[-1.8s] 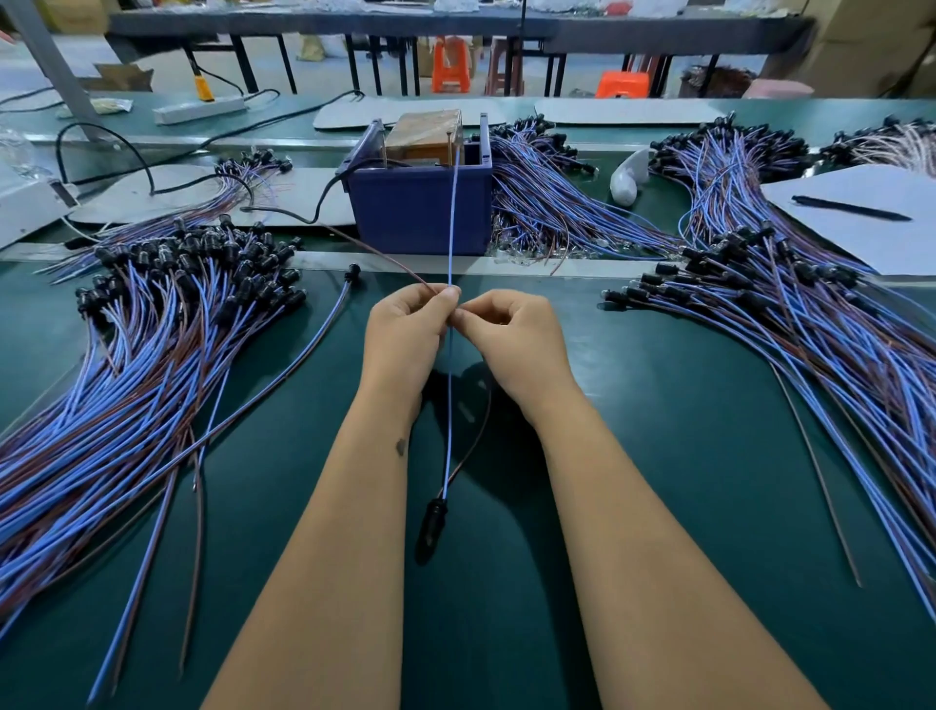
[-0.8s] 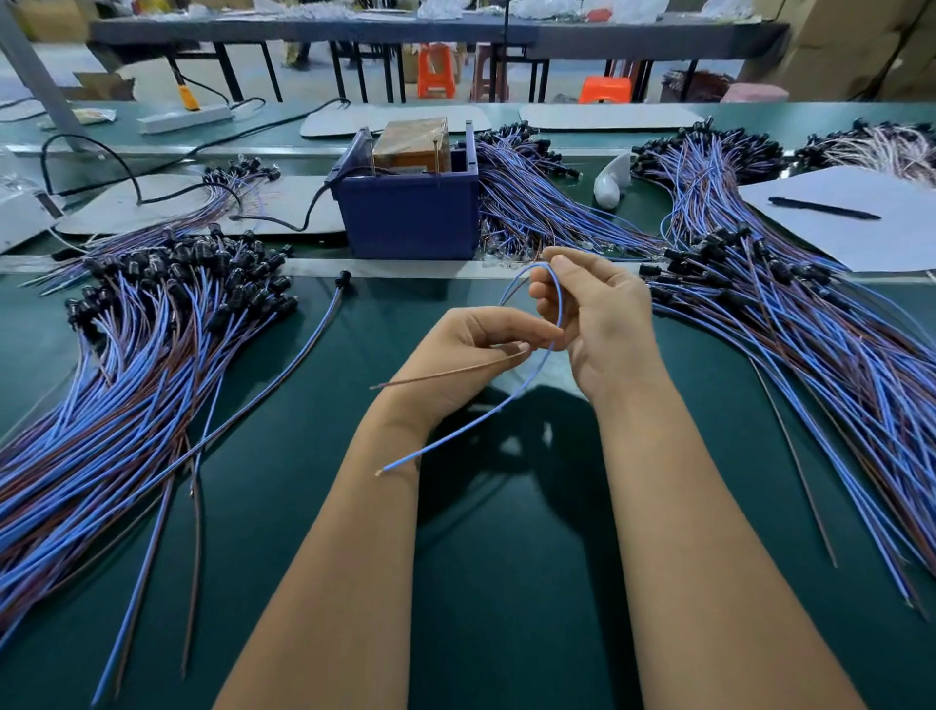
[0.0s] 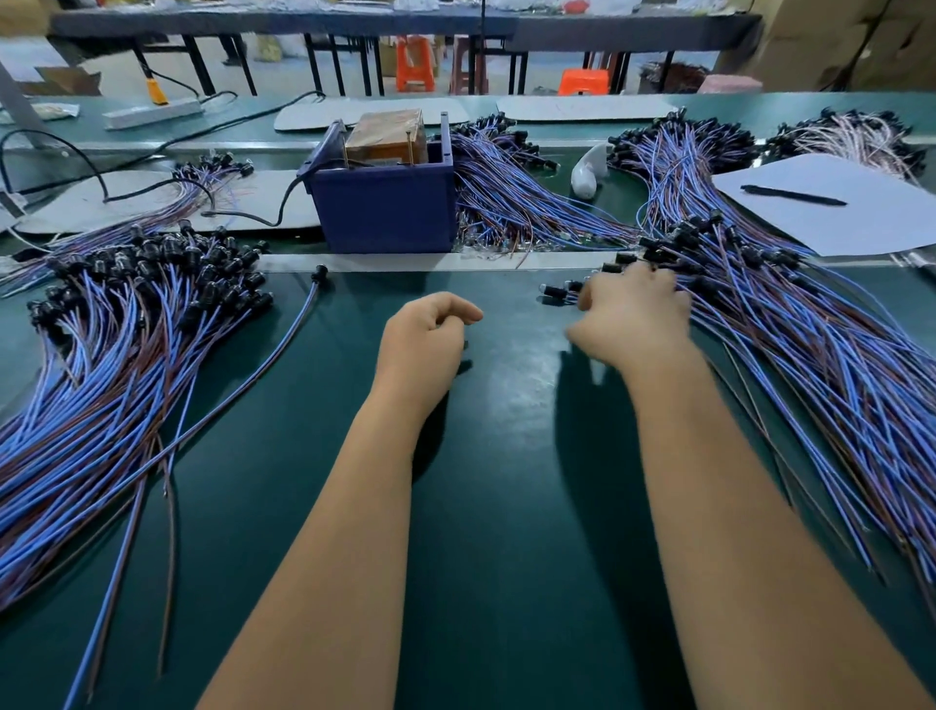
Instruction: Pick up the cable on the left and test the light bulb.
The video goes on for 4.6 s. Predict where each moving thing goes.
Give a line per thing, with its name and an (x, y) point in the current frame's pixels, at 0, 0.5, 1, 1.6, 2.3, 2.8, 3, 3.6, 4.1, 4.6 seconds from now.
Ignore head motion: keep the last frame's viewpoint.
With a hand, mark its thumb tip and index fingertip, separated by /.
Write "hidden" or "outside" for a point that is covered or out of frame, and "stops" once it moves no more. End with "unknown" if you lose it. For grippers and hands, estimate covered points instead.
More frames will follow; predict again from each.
blue and brown bulb cable: (219, 410) (242, 419) (265, 342) (410, 310) (456, 312) (443, 312) (456, 313) (488, 300) (477, 302) (469, 304)
left hand: (440, 328)/(481, 320) (341, 351)/(367, 325) (382, 332)/(412, 293) (399, 290)/(389, 259) (461, 318)/(469, 313) (439, 316)/(441, 315) (406, 309)/(412, 299) (379, 271)/(404, 264) (360, 280)/(382, 273) (353, 292)/(367, 288)
right hand: (585, 317)/(591, 291) (582, 298)/(583, 293) (427, 326)/(420, 320) (429, 318)/(435, 349) (455, 296)/(445, 300) (445, 292)/(439, 291) (462, 282)/(456, 278) (487, 295)/(468, 267) (478, 295)/(461, 268) (470, 301)/(447, 279)

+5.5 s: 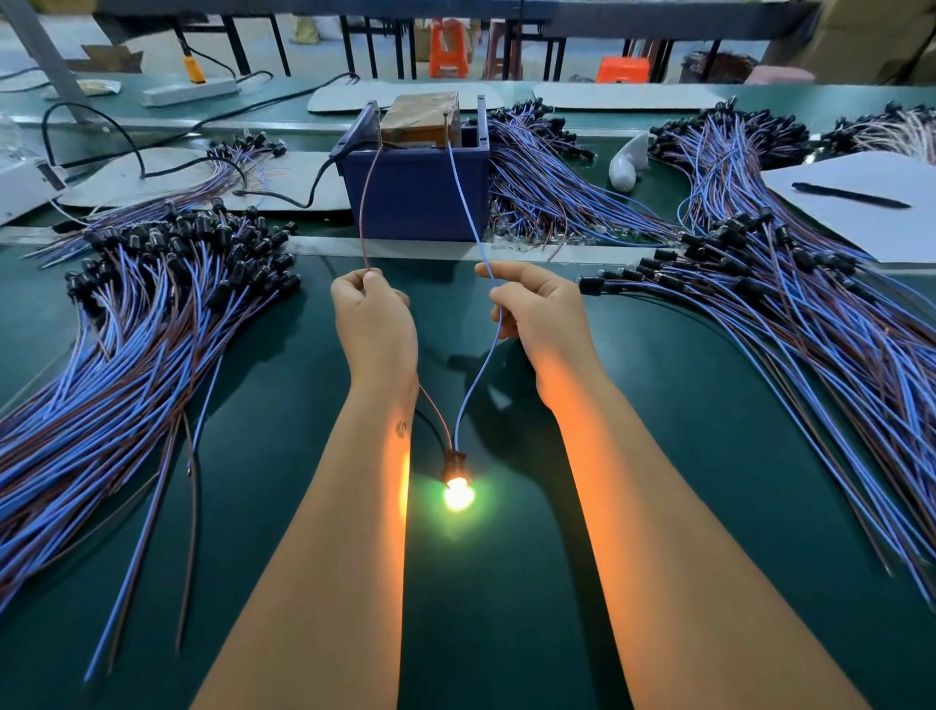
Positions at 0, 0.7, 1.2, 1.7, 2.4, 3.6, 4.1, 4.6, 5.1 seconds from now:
blue and brown bulb cable: (499, 300) (459, 320) (464, 267) (519, 288) (800, 324) hidden hidden hidden hidden
blue and brown bulb cable: hidden hidden hidden hidden hidden hidden (235, 381) (293, 350) (411, 290)
blue and brown bulb cable: hidden hidden hidden hidden hidden hidden (249, 372) (297, 367) (297, 367)
left hand: (367, 282)/(380, 275) (453, 272)/(459, 274) (480, 273)/(489, 262) (499, 321)/(516, 317) (464, 303)/(493, 287) (317, 313)/(293, 303) (335, 292)/(347, 261) (429, 268)/(435, 244) (504, 317)/(537, 340)
right hand: (499, 294)/(477, 267) (457, 314)/(444, 301) (499, 280)/(472, 272) (515, 251)/(502, 242) (733, 333)/(716, 323) (496, 314)/(480, 324) (494, 309)/(480, 321) (474, 300)/(453, 315) (504, 265)/(475, 277)

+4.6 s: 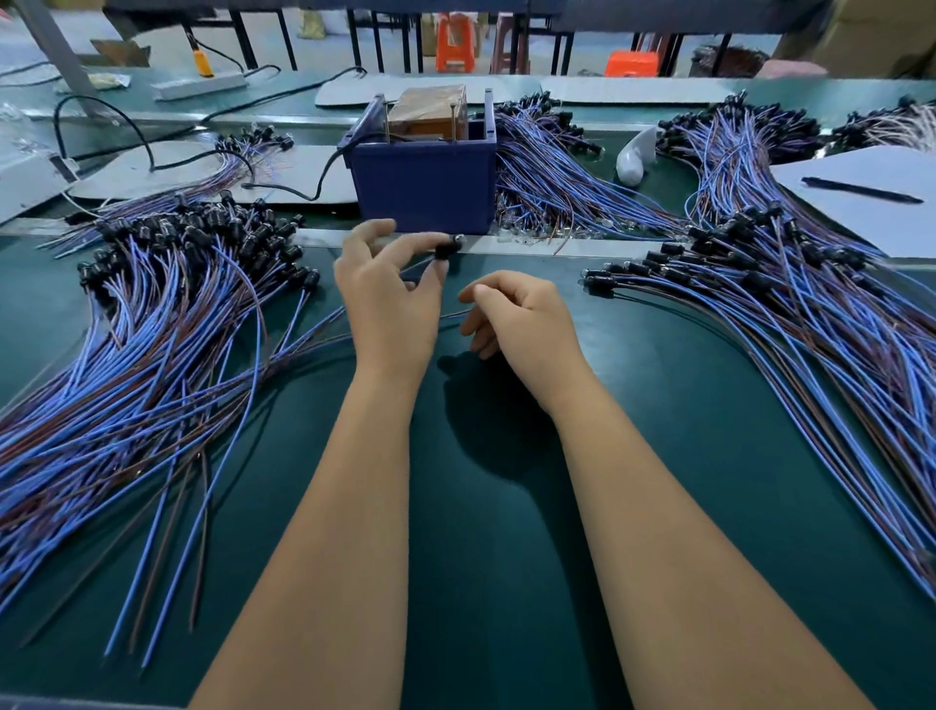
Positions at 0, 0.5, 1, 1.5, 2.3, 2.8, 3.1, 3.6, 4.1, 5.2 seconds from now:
blue and brown bulb cable: (300, 340) (417, 281) (491, 256) (478, 317) (500, 300) (505, 296) (509, 292) (512, 291) (513, 289) (495, 291)
left hand: (435, 260)/(441, 235) (510, 308)/(543, 330) (527, 328)/(571, 370) (466, 269)/(475, 253) (414, 260)/(429, 266) (390, 252)/(409, 256) (397, 267)/(412, 252) (375, 273)/(391, 250) (378, 274)/(396, 253) (452, 271)/(474, 270)
right hand: (479, 292)/(459, 306) (510, 256)/(480, 268) (523, 264)/(524, 256) (466, 311)/(460, 309) (493, 283)/(484, 295) (498, 279)/(489, 291) (506, 274)/(494, 284) (507, 266)/(496, 277) (511, 262)/(499, 272) (485, 271)/(474, 275)

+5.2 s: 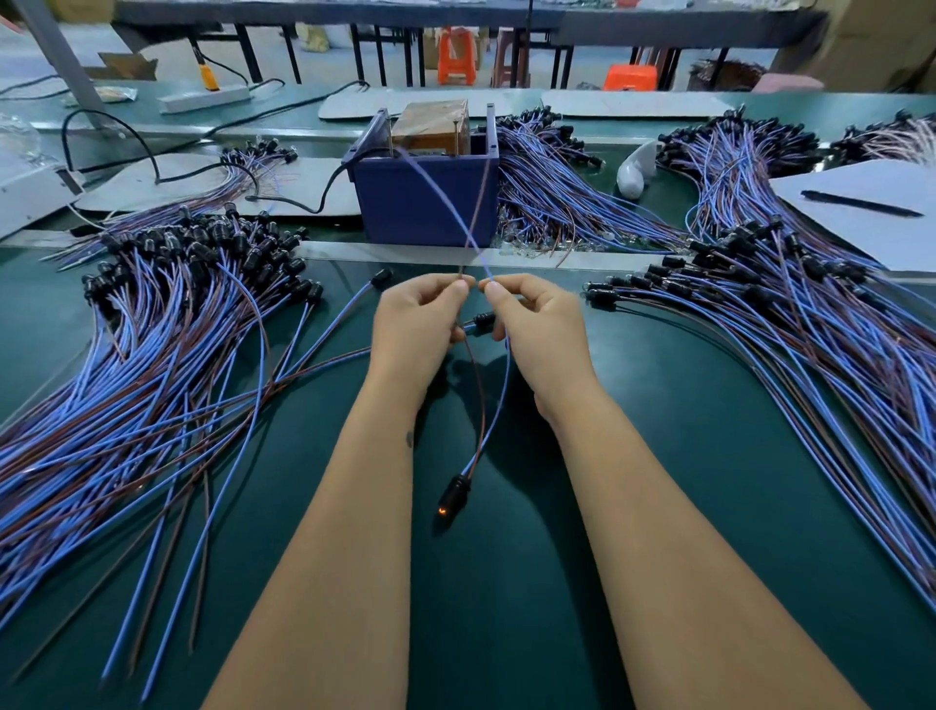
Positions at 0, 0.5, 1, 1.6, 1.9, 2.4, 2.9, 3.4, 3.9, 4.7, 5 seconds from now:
blue and brown bulb cable: (499, 305) (471, 303) (537, 281) (678, 339) (792, 338) hidden hidden hidden hidden hidden hidden
blue and brown bulb cable: (307, 369) (307, 369) (307, 369) (307, 369) (307, 369) (320, 368) (381, 293) (424, 290) (492, 306) stops
left hand: (455, 284)/(477, 283) (452, 264)/(451, 271) (517, 307)/(524, 292) (550, 346)/(575, 329) (507, 329)/(541, 323) (423, 331)/(426, 299) (454, 268)/(477, 275) (398, 276)/(423, 269) (481, 304)/(499, 311) (487, 286)/(500, 292) (446, 288)/(460, 291)
right hand: (489, 284)/(477, 288) (468, 298)/(462, 317) (563, 270)/(537, 265) (662, 314)/(658, 290) (753, 338)/(751, 325) (504, 308)/(501, 287) (522, 292)/(514, 305) (453, 343)/(440, 341) (482, 285)/(498, 310) (488, 299)/(476, 306) (496, 294)/(484, 303)

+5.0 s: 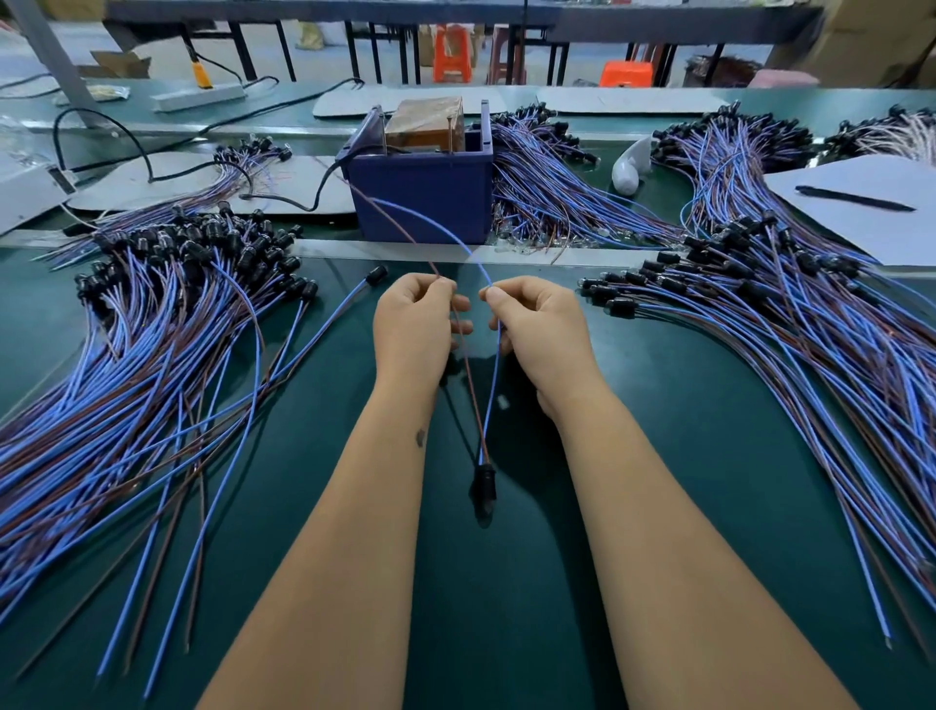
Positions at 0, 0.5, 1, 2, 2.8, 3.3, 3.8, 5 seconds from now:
blue and brown bulb cable: (494, 305) (526, 297) (524, 297) (519, 296) (501, 305) (465, 291) (526, 280) (846, 338)
left hand: (442, 286)/(455, 289) (419, 276)/(441, 275) (398, 278)/(418, 270) (388, 278)/(408, 267) (450, 274)/(467, 265) (444, 258)/(462, 253) (508, 308)/(529, 278) (523, 326)/(550, 321)
right hand: (491, 292)/(480, 300) (527, 285)/(516, 275) (527, 282)/(517, 277) (519, 286)/(509, 276) (496, 279)/(489, 275) (458, 307)/(459, 309) (554, 256)/(520, 260) (772, 328)/(742, 303)

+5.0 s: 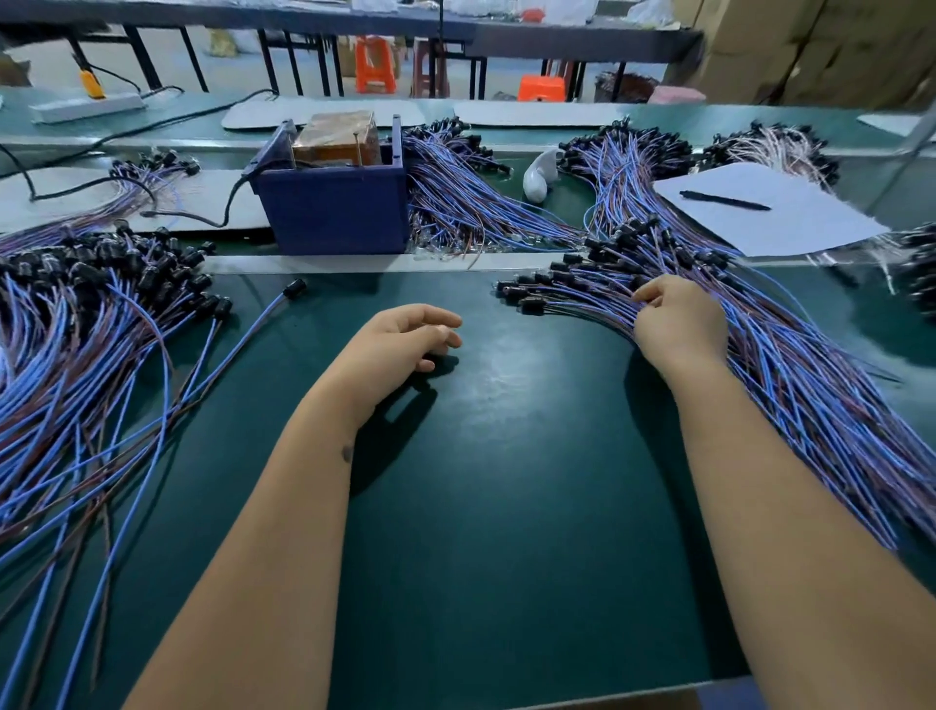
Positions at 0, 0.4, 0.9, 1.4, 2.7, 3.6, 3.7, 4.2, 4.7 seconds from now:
blue and brown bulb cable: (184, 405) (184, 405) (196, 394) (193, 387) (400, 306) (353, 309) (347, 308) (318, 307) (307, 311)
left hand: (440, 328)/(464, 322) (431, 333)/(460, 329) (305, 312)/(312, 299) (288, 329)/(298, 306) (385, 294)/(405, 291) (342, 298)/(360, 293) (337, 298)/(354, 292) (310, 300)/(323, 293) (301, 303)/(314, 298)
right hand: (658, 316)/(634, 296) (618, 298)/(618, 277) (410, 318)/(394, 310) (397, 326)/(375, 328) (401, 297)/(399, 308) (430, 290)/(421, 291) (434, 289)/(425, 290) (424, 290)/(415, 292) (415, 293)/(405, 296)

